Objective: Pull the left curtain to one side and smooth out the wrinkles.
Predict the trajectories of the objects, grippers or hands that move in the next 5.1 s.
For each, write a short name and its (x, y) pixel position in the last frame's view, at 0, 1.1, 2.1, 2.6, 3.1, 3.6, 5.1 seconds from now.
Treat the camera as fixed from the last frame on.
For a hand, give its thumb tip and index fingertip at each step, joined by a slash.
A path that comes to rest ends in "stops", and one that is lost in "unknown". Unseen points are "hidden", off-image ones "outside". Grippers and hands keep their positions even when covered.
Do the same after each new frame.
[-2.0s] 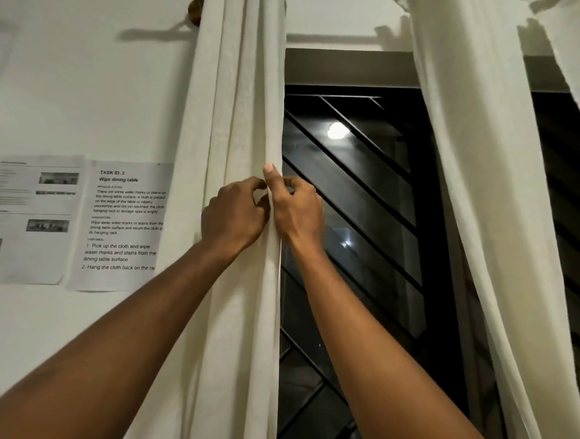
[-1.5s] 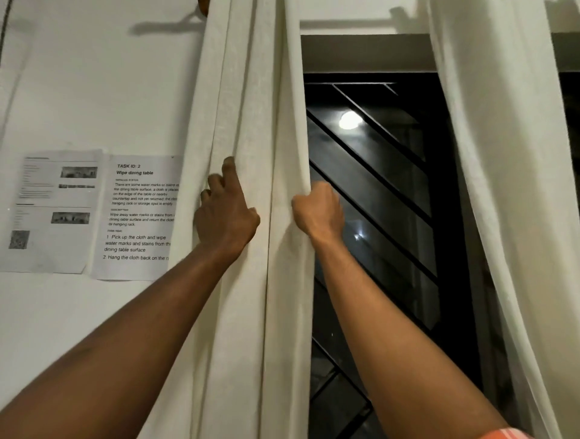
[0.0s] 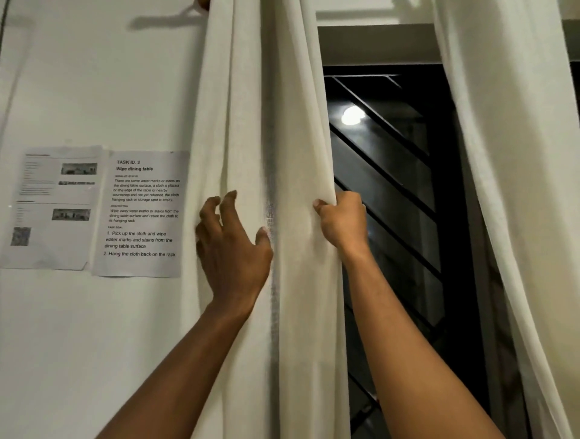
cream curtain panel: (276, 217) (269, 222) (273, 224) (277, 197) (266, 137) (266, 159) (272, 245)
left hand: (263, 230)/(233, 193) (299, 289)/(298, 264) (321, 321)/(302, 287) (307, 193)/(265, 155) (304, 205)/(263, 140) (274, 211)/(257, 168) (293, 361)/(265, 339)
right hand: (318, 198)/(322, 207) (297, 219)/(295, 226) (279, 245)/(280, 266) (249, 144)/(283, 138) (250, 91)/(248, 53) (233, 118)/(244, 106) (238, 309)/(245, 307)

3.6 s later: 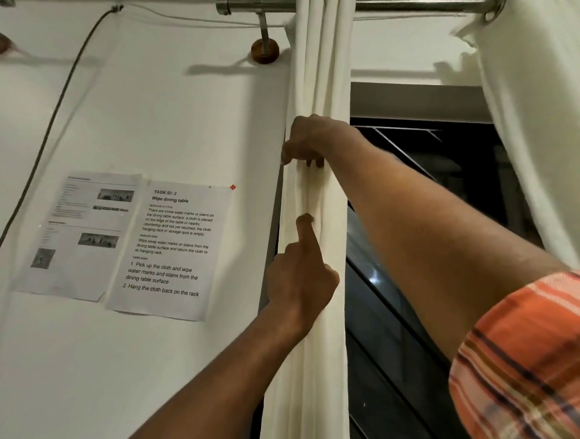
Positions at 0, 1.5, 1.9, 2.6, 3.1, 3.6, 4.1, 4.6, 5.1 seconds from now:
cream curtain panel: (315, 204) (314, 299) (312, 267) (312, 309) (296, 391) (309, 240) (313, 325) (298, 404) outside
left hand: (323, 261)/(309, 212) outside/(298, 418) (347, 195)/(313, 165) (322, 409)/(306, 414) unknown
right hand: (284, 160)/(295, 148) (271, 374)/(278, 372) (283, 146)/(295, 114) (295, 367)/(301, 349) outside (285, 281)/(289, 237) (307, 239)/(312, 239) outside outside

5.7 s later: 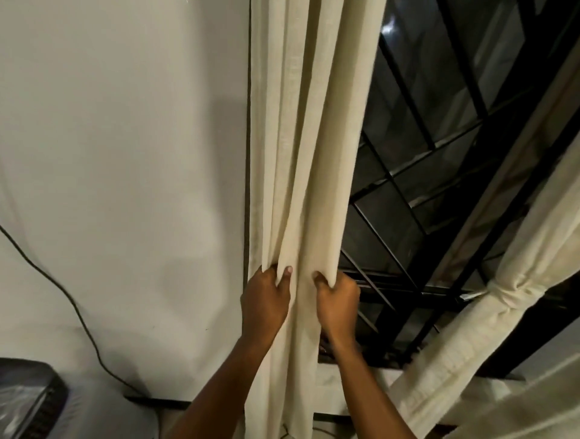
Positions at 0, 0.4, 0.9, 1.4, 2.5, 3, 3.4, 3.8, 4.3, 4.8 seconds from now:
cream curtain panel: (299, 199) (297, 210) (311, 218) (296, 229) (272, 260) (272, 243) (293, 238) (335, 243) (360, 251) (370, 251)
left hand: (289, 265)/(282, 266) (298, 276)/(292, 277) (284, 299)/(289, 292) (296, 322)/(275, 287) (272, 346)/(240, 336) (272, 337)/(258, 322) (293, 356)/(294, 334) (260, 294)/(264, 259) (304, 309)/(322, 288) (284, 297)/(287, 273)
right hand: (317, 272)/(319, 271) (302, 270)/(297, 277) (328, 279)/(325, 282) (295, 293)/(289, 291) (268, 323)/(261, 357) (277, 324)/(265, 311) (250, 326)/(294, 280) (318, 324)/(326, 306) (363, 358)/(365, 323) (382, 324)/(388, 311)

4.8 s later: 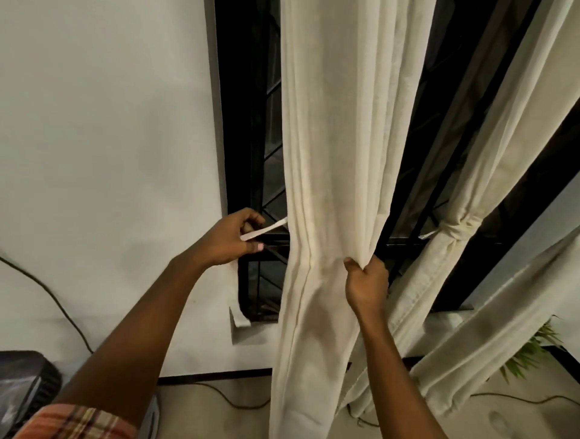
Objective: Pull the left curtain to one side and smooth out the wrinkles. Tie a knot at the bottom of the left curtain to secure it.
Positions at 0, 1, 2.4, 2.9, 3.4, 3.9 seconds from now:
cream curtain panel: (335, 199) (283, 186) (297, 198) (283, 203) (287, 193) (279, 181)
cream fabric tie-back strap: (258, 233) (271, 236) (292, 254) (256, 259) (286, 265) (283, 255)
left hand: (264, 246)/(265, 226) (293, 268)/(296, 265) (289, 278)/(289, 269) (281, 278)/(284, 271) (306, 262)/(280, 228) (292, 268)/(261, 221)
right hand: (349, 258)/(353, 249) (269, 255)/(274, 256) (311, 233)/(307, 224) unknown

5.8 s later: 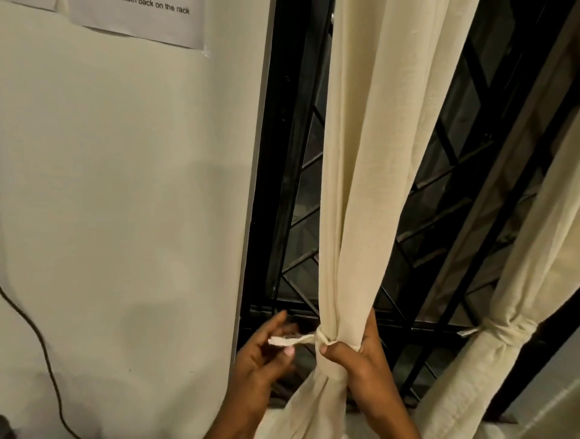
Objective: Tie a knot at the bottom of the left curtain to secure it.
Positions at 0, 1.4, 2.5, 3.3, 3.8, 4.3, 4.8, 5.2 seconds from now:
cream curtain panel: (362, 231) (332, 286) (314, 304) (293, 332) (306, 335) (287, 317) (276, 321) (284, 329)
cream fabric tie-back strap: (317, 342) (322, 339) (310, 341) (303, 302) stops
left hand: (296, 350)/(294, 317) (296, 363)/(319, 354) (324, 379)/(299, 317) (245, 420)/(240, 429) (267, 398)/(262, 396) (307, 402)/(281, 367) (255, 401)/(260, 371) (275, 402)/(244, 367)
right hand: (320, 352)/(339, 294) (323, 356)/(317, 311) (308, 369)/(300, 339) outside/(288, 420) (313, 432)/(306, 412) (306, 426)/(284, 394) (285, 389)/(302, 352) (299, 382)/(315, 375)

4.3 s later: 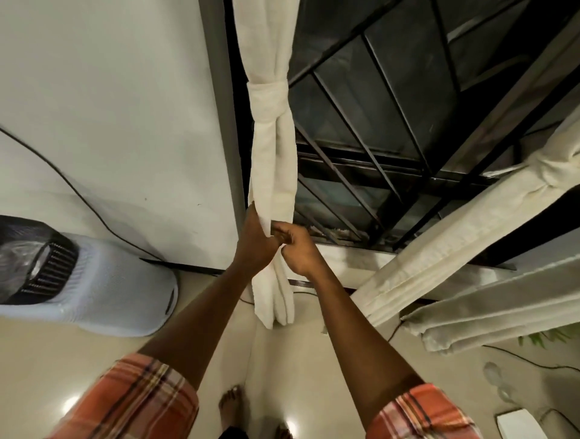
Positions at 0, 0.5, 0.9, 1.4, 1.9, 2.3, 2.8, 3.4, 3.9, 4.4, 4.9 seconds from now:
cream curtain panel: (272, 149) (261, 155) (272, 164) (273, 192) (281, 219) (290, 218) (287, 219) (269, 233) (271, 229) (282, 235) (275, 240)
left hand: (288, 232)/(264, 201) (238, 227)/(245, 204) (260, 231)/(230, 199) (274, 210)/(257, 197) (286, 230)/(261, 212) (283, 233)/(267, 220) (237, 232)/(232, 227) (275, 263)/(279, 256) (253, 248)/(241, 235) (230, 248)/(227, 246) (285, 280)/(279, 261)
right hand: (285, 251)/(267, 224) (268, 220)/(292, 190) (284, 215)/(301, 210) (276, 212)/(274, 209) (306, 243)/(300, 235) (307, 244)/(306, 240) (331, 250)/(324, 235) (279, 252)/(276, 258) (283, 259)/(295, 247) (335, 256)/(350, 253) (272, 267)/(279, 266)

